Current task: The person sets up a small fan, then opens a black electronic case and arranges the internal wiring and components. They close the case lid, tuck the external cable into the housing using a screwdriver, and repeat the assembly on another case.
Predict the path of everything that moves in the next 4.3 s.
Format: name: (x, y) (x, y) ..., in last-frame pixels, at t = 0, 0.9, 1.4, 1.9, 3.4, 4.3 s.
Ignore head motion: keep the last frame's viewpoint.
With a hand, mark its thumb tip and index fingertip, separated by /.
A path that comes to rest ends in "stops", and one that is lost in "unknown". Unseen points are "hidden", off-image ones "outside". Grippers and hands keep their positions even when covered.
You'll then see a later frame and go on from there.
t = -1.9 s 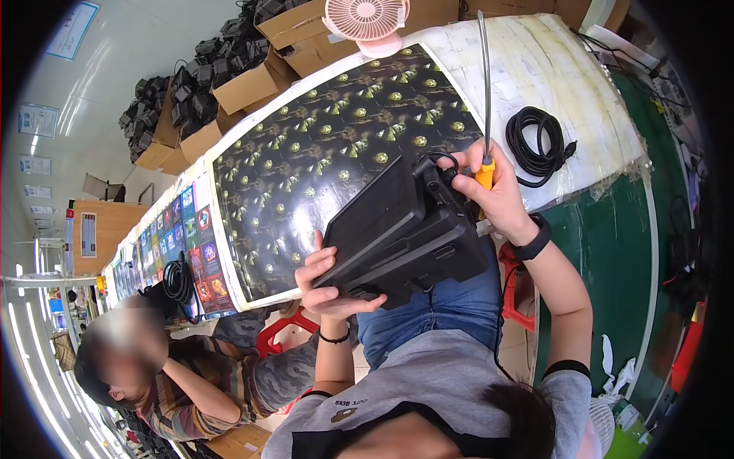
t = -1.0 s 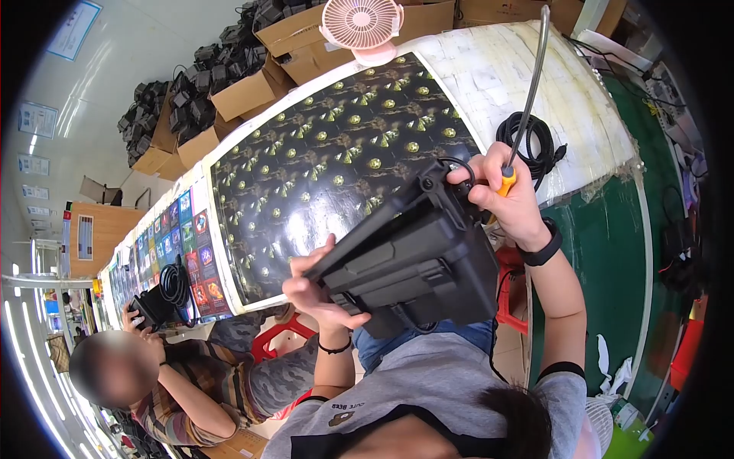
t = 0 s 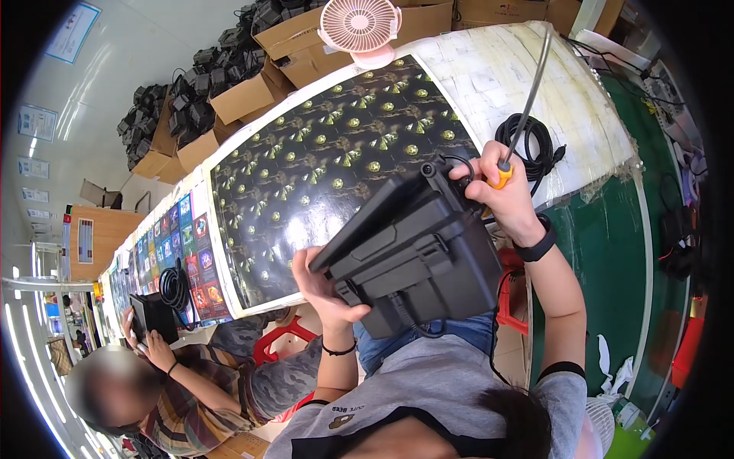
long screwdriver with orange handle: (516, 138) (502, 134) (516, 116) (527, 112) (522, 119) (665, 171)
black electronic case with solar panel: (407, 252) (414, 242) (268, 232) (207, 242) stops
coiled black cable: (525, 148) (525, 148) (525, 148) (525, 148) (166, 292) (187, 252)
left hand: (371, 308)/(299, 245) (398, 306)/(321, 266) (253, 263)/(204, 259) (220, 236)/(206, 233) (186, 259)/(168, 257) (580, 340)/(587, 327)
right hand: (459, 186)/(494, 178) (452, 173)/(485, 169) (513, 141)/(533, 132) (522, 135)/(544, 138) (523, 136)/(542, 134) (653, 162)/(656, 165)

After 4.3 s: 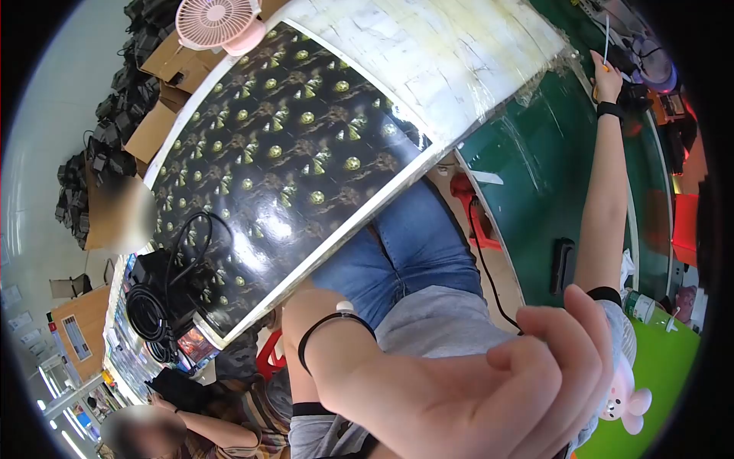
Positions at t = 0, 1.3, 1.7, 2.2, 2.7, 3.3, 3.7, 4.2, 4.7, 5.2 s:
long screwdriver with orange handle: (607, 55) (628, 68) (585, 30) (390, 56) (349, 128) (348, 140) (350, 139) (346, 147) stops
black electronic case with solar panel: hidden (595, 60) (488, 13) (267, 136) (274, 185) (286, 187) (289, 184) (287, 192) stops
coiled black cable: hidden hidden hidden hidden (296, 205) (287, 229) (273, 220) (236, 243) (205, 252) (205, 252)
white component with red wires: hidden hidden hidden (299, 114) (333, 186) (300, 202) (284, 205) (290, 273) (288, 208) (295, 228)
left hand: (559, 306)/(565, 294) (526, 257)/(490, 251) (523, 308)/(492, 312) (279, 165)/(240, 147) (338, 240)/(311, 226) (266, 241)/(239, 215) (262, 245)/(216, 222) (251, 299)/(208, 255) (244, 298)/(229, 293) (308, 277)/(284, 256)
right hand: (590, 49)/(595, 51) (605, 57)/(611, 66) (536, 19)/(559, 33) (370, 95)/(398, 87) (351, 185)/(349, 147) (355, 198)/(351, 161) (355, 190)/(345, 160) (354, 199)/(343, 166) (356, 194)/(336, 149) (354, 195)/(332, 152)

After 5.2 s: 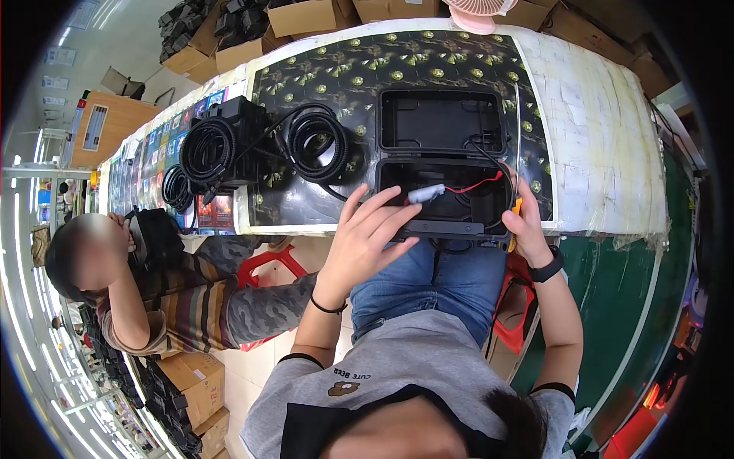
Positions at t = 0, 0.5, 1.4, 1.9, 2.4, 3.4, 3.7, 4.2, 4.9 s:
long screwdriver with orange handle: (518, 178) (518, 176) (534, 179) (533, 172) (527, 191) (534, 170) (542, 167) (554, 170) (566, 177)
black electronic case with solar panel: (443, 164) (443, 165) (452, 173) (452, 173) (450, 169) (458, 174) (459, 174) (469, 170) (468, 165)
white component with red wires: (425, 194) (417, 205) (410, 212) (411, 216) (420, 210) (414, 213) (411, 211) (418, 209) (418, 206)
left hand: (411, 240)/(414, 209) (419, 236)/(419, 213) (488, 251)/(504, 232) (485, 262)/(510, 243) (484, 256)/(500, 241) (411, 258)/(406, 234) (396, 258)/(380, 217) (412, 240)/(383, 212) (409, 234)/(390, 204)
right hand: (503, 213)/(496, 166) (504, 215)/(496, 171) (522, 182)/(522, 185) (507, 193)/(518, 178) (514, 187)/(516, 160) (507, 192)/(515, 167) (508, 192)/(528, 179) (514, 191)/(537, 179) (514, 191)/(546, 179)

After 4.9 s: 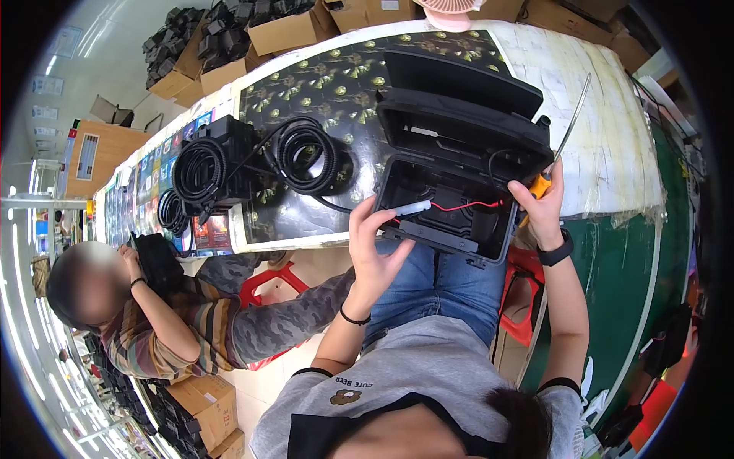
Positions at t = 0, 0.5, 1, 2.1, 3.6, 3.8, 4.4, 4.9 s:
long screwdriver with orange handle: (555, 161) (547, 149) (557, 155) (554, 172) (533, 136) (520, 136) (483, 149) (455, 169)
black electronic case with solar panel: (456, 161) (452, 152) (453, 164) (430, 172) (426, 138) stops
left hand: (405, 236)/(383, 207) (404, 224)/(354, 194) (395, 231)/(348, 213) (399, 218)/(369, 201) (411, 170)/(373, 146) (409, 166)/(371, 140) (414, 173)/(377, 144) (410, 197)/(396, 144)
right hand: (506, 181)/(536, 165) (524, 175)/(533, 152) (554, 173)/(545, 160) (517, 201)/(538, 191) (497, 171)/(522, 169) (488, 170)/(514, 174) (485, 165)/(482, 129) (476, 177)/(475, 132)

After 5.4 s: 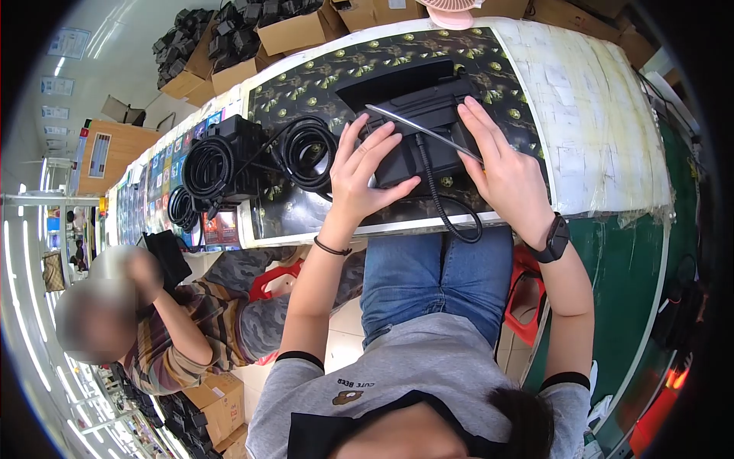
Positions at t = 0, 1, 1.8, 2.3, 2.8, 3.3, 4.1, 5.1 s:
long screwdriver with orange handle: (450, 143) (538, 143) (490, 150) (470, 151) (465, 160) (475, 160) (457, 179) (538, 108)
black electronic case with solar panel: (413, 126) (393, 108) (396, 106) (390, 108) (390, 105) (387, 106) (387, 106) (388, 131)
left hand: (410, 173)/(395, 136) (410, 128)/(407, 100) (390, 98)/(370, 67) (395, 143)/(369, 104) (392, 141)/(379, 115) (388, 146)/(363, 114) (396, 152)/(349, 115) (390, 196)/(307, 160)
right hand: (465, 155)/(465, 110) (568, 181)/(558, 143) (514, 186)/(509, 152) (499, 189)/(488, 147) (497, 192)/(481, 153) (491, 191)/(489, 165) (473, 210)/(476, 176) (521, 136)/(522, 129)

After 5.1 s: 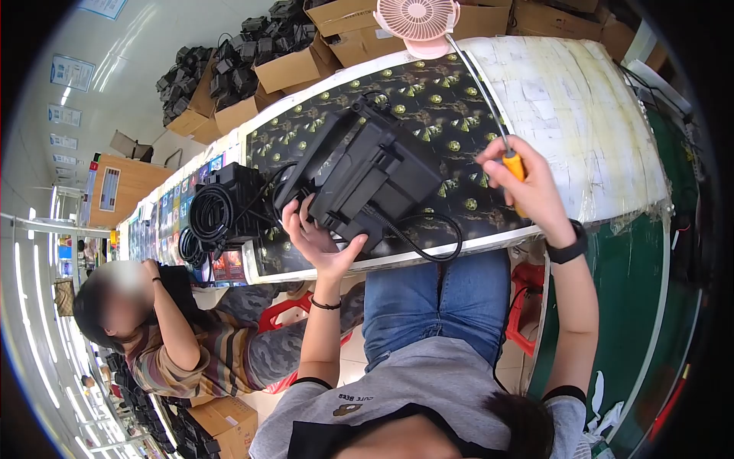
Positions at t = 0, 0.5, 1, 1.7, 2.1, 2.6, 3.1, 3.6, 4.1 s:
long screwdriver with orange handle: (502, 133) (508, 141) (519, 157) (532, 150) (507, 145) (511, 150) stops
black electronic case with solar panel: (364, 174) (394, 198) (388, 208) (425, 225) (303, 223) (240, 187) (260, 155) (304, 135) (304, 135)
coiled black cable: (282, 193) (282, 193) (282, 193) (282, 193) hidden hidden hidden (239, 180) (204, 197)
left hand: (369, 235)/(291, 209) (395, 256)/(364, 240) (378, 256)/(338, 210) (411, 280)/(360, 229) (312, 259)/(272, 258) (237, 212)/(226, 219) (257, 183)/(244, 194) (269, 183)/(246, 172) (229, 211)/(203, 212)
right hand: (487, 165)/(489, 157) (472, 172)/(487, 163) (466, 198)/(490, 188) (490, 168)/(512, 171) (482, 160)/(495, 167) (487, 162)/(500, 170) (484, 165)/(496, 171) stops

